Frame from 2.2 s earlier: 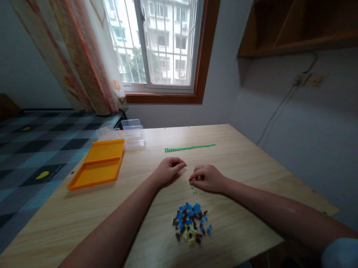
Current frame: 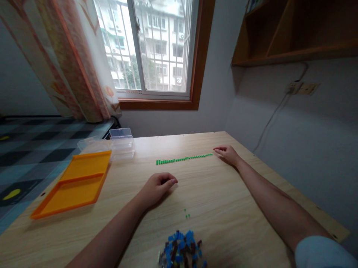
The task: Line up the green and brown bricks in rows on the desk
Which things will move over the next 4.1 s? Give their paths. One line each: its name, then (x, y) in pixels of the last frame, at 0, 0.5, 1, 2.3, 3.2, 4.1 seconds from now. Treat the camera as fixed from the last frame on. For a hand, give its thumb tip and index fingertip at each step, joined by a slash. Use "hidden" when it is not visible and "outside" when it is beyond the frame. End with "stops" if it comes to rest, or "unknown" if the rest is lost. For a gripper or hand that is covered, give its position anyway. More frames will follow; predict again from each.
tiny green brick: (187, 217) (187, 217) (187, 217) (205, 183) (207, 176) (214, 152)
right hand: (215, 150)/(214, 150) (197, 194)/(196, 194) (190, 220)/(187, 218) (207, 183)/(204, 184) (210, 176)/(208, 177) (214, 153)/(213, 152)

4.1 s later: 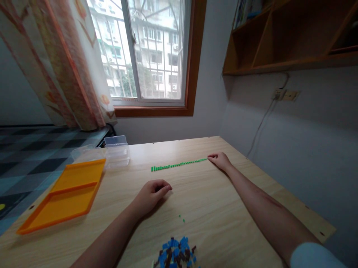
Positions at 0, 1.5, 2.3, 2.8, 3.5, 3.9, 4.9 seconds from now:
tiny green brick: (184, 220) (184, 220) (184, 220) (184, 220) (184, 220) (184, 220) (201, 182)
tiny green brick: (180, 216) (180, 216) (182, 216) (180, 209) (178, 201) stops
left hand: (171, 188)/(171, 193) (171, 188)/(172, 193) (180, 220)/(183, 217) (179, 211)/(182, 213) (176, 193)/(179, 196) (176, 191)/(178, 194) (176, 194)/(178, 198)
right hand: (209, 158)/(208, 158) (211, 154)/(210, 154) (199, 208)/(198, 208) (187, 219)/(185, 220) (192, 222)/(190, 225) (193, 219)/(189, 221) (204, 182)/(203, 183)

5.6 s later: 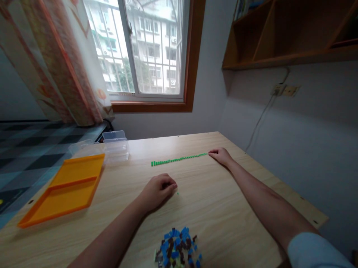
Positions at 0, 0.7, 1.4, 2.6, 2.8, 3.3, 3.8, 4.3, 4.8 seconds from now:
tiny green brick: (178, 194) (178, 194) (178, 194) (187, 167) (191, 161) (210, 153) stops
right hand: (209, 154)/(209, 154) (209, 154)/(208, 153) (206, 153)/(205, 152) (189, 168)/(190, 168) (193, 162)/(192, 162) (211, 153)/(210, 153) stops

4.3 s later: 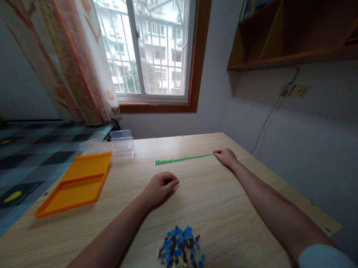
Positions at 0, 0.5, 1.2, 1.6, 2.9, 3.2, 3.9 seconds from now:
left hand: (177, 182)/(177, 186) (177, 182)/(177, 186) (177, 182)/(177, 186) (177, 181)/(177, 185) (174, 222)/(179, 210) (174, 235)/(181, 211) (175, 236)/(182, 212)
right hand: (215, 154)/(214, 153) (214, 154)/(213, 153) (215, 154)/(213, 153) (219, 147)/(218, 151) (194, 207)/(192, 209) (193, 231)/(192, 234) (197, 236)/(190, 238)

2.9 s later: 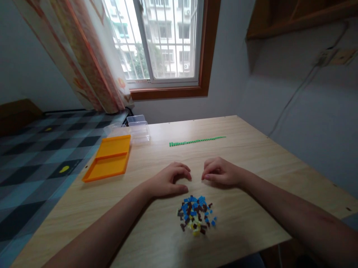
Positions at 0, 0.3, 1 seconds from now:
left hand: (187, 190)/(191, 182) (188, 200)/(193, 183) (189, 200)/(195, 183)
right hand: (205, 179)/(203, 181) (205, 198)/(203, 200) (208, 202)/(202, 203)

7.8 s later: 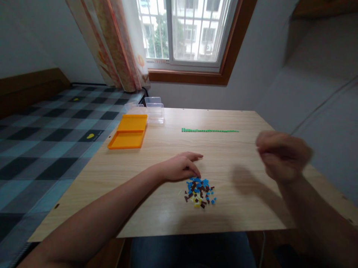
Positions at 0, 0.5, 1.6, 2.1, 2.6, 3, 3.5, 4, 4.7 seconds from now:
small blue brick: hidden hidden (198, 170) (199, 170) (203, 173) (207, 175) (207, 175) hidden hidden
left hand: (197, 175)/(202, 178) (194, 173)/(198, 174) (189, 152)/(192, 151) (191, 161)/(197, 163) (195, 172)/(202, 162) (197, 172)/(202, 160) (196, 169)/(201, 158) (196, 166)/(200, 158) (189, 181)/(201, 162)
right hand: (252, 150)/(248, 152) (221, 186)/(215, 189) (206, 167)/(200, 162) (206, 173)/(199, 172) (212, 181)/(204, 180) (214, 183)/(207, 183) (213, 184)/(204, 185) (209, 176)/(201, 175) (209, 183)/(196, 183)

